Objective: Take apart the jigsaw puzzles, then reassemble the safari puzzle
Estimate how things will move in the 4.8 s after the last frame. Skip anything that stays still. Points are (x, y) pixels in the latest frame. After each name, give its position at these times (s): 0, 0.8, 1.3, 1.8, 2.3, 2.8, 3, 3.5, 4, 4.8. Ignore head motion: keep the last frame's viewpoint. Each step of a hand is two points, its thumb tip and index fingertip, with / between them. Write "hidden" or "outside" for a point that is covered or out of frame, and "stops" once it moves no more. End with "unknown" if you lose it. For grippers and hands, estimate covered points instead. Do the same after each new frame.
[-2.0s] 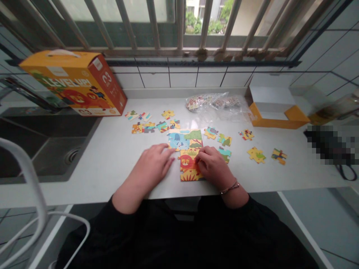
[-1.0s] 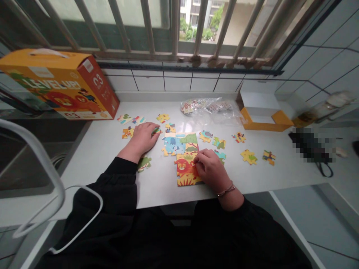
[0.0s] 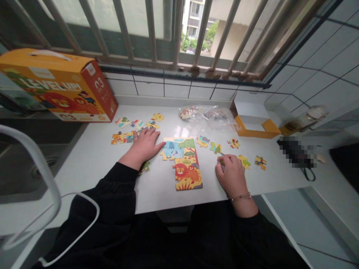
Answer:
yellow puzzle piece with green patch: (244, 162) (244, 162) (244, 162) (244, 162) (244, 162) (244, 162) (244, 162) (242, 160) (243, 160) (168, 181)
green, teal and yellow puzzle piece: (215, 148) (215, 148) (215, 148) (215, 148) (215, 148) (214, 147) (214, 149) (206, 154) stops
left hand: (164, 142)/(161, 135) (135, 130)/(136, 125) (136, 131)/(137, 127) (130, 124)/(129, 129) (134, 125)/(132, 133) (136, 126)/(133, 134) (137, 127)/(133, 134) (137, 127)/(133, 134) (138, 128)/(135, 135) (144, 129)/(140, 137)
right hand: (220, 163)/(218, 161) (220, 164)/(219, 160) (219, 164)/(218, 161) (220, 163)/(219, 161) (220, 163)/(219, 159) (217, 153)/(217, 143) (214, 153)/(214, 145) (236, 161)/(239, 156) (241, 163)/(246, 156) (176, 166)/(169, 166)

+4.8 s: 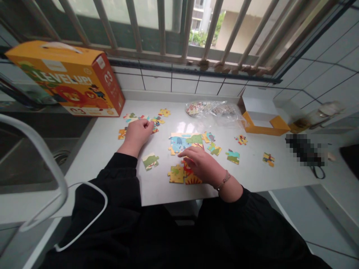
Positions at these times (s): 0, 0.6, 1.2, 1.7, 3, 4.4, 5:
yellow puzzle piece with green patch: (177, 174) (175, 175) (176, 175) (178, 171) (181, 168) stops
teal and green crocodile puzzle piece: (233, 156) (233, 156) (233, 156) (233, 156) (233, 157) (178, 143) (178, 147)
green, teal and yellow puzzle piece: (214, 149) (214, 149) (214, 149) (214, 149) (214, 149) (214, 149) (189, 144)
left hand: (152, 124)/(148, 131) (153, 124)/(148, 131) (153, 124)/(149, 132) (153, 125)/(149, 132) (154, 125)/(149, 132) (177, 145)/(176, 140) (177, 151)/(174, 145)
right hand: (185, 160)/(178, 160) (173, 199)/(168, 181) (176, 200)/(172, 183) (177, 194)/(175, 178) (234, 164)/(234, 153) (217, 154)/(218, 147) (191, 145)/(194, 142)

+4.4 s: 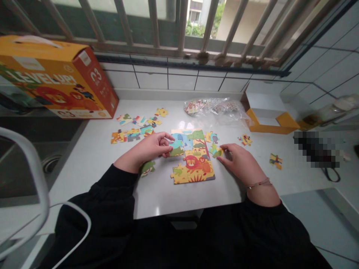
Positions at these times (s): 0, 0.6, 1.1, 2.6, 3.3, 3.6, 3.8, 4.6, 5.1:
partly assembled safari puzzle: (196, 155) (196, 155) (196, 155) (196, 155) (197, 155) (198, 156) (198, 156) (208, 152) (207, 150)
yellow puzzle piece with green patch: (179, 174) (179, 174) (179, 174) (179, 174) (182, 176) (184, 177) (185, 176) (192, 167) (190, 168)
teal and green crocodile puzzle piece: (176, 149) (175, 155) (166, 162) (163, 162) (163, 160) (162, 160) (162, 160) (165, 164) (165, 163)
green, teal and yellow puzzle piece: (216, 151) (189, 148) (179, 159) (175, 159) (175, 161) (174, 161) (174, 162) (177, 164) (176, 166)
left hand: (175, 150)/(174, 143) (175, 156)/(173, 149) (167, 163)/(166, 156) (168, 160)/(163, 155) (168, 165)/(169, 161) (166, 163)/(167, 163) (165, 163)/(166, 162) (167, 168)/(169, 164) (169, 172)/(172, 163)
right hand: (219, 157)/(220, 150) (191, 149)/(194, 145) (181, 158)/(185, 155) (183, 148)/(184, 149) (186, 185)/(183, 173) (189, 183)/(186, 170) (189, 182)/(187, 168) (197, 173)/(194, 163) (184, 176)/(179, 161)

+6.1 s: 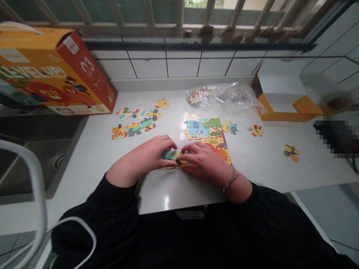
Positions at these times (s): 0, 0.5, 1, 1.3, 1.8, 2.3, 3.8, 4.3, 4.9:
teal and green crocodile puzzle piece: (168, 156) (172, 159) (172, 159) (172, 160) (174, 161) (174, 161) (169, 164) stops
green, teal and yellow puzzle piece: (178, 158) (181, 160) (182, 161) (182, 161) (185, 163) (185, 163) (180, 163) stops
green treetop puzzle piece: (146, 170) (146, 170) (146, 170) (146, 170) (146, 170) (146, 170) (146, 170) (146, 170) (139, 169)
left hand: (176, 165)/(175, 153) (180, 168)/(178, 157) (180, 169)/(179, 159) (181, 169)/(180, 159) (182, 170)/(182, 161) (182, 171)/(182, 161) (166, 160)/(168, 150) (147, 139)/(143, 137) (144, 173)/(144, 160)
right hand: (184, 166)/(179, 160) (188, 169)/(188, 158) (194, 168)/(189, 156) (194, 168)/(191, 158) (191, 170)/(191, 165) (191, 170)/(191, 170) (188, 182)/(185, 163) stops

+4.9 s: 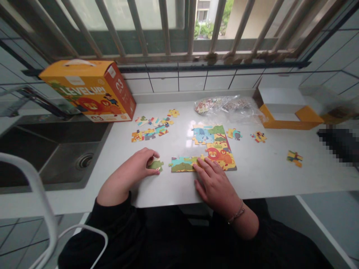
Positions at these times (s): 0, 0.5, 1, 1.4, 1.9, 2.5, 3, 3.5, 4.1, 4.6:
green treetop puzzle piece: (155, 165) (157, 162) (150, 161) (144, 161) (138, 160) stops
teal puzzle piece with leaves: (161, 130) (161, 130) (161, 130) (161, 130) (163, 130) (165, 161) (163, 166) stops
left hand: (158, 171)/(157, 160) (180, 181)/(181, 177) (168, 171)/(172, 171) (164, 168)/(166, 169) (163, 136)/(161, 129) (166, 166)/(172, 156) (158, 172)/(167, 166) (160, 172)/(169, 167) (161, 172)/(171, 168) (164, 173)/(173, 171)

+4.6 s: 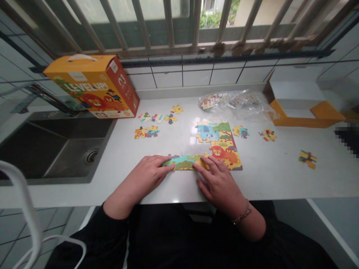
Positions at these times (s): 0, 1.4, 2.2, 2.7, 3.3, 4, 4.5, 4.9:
gray hippo puzzle piece: (152, 132) (152, 132) (152, 132) (152, 132) (152, 132) (178, 147) (170, 147) (171, 146)
left hand: (167, 171)/(176, 169) (170, 169)/(175, 166) (171, 171)/(175, 168) (157, 165)/(156, 150) (152, 137)/(156, 129) (176, 153)/(178, 146) (168, 153)/(169, 151) (169, 152)/(171, 147)

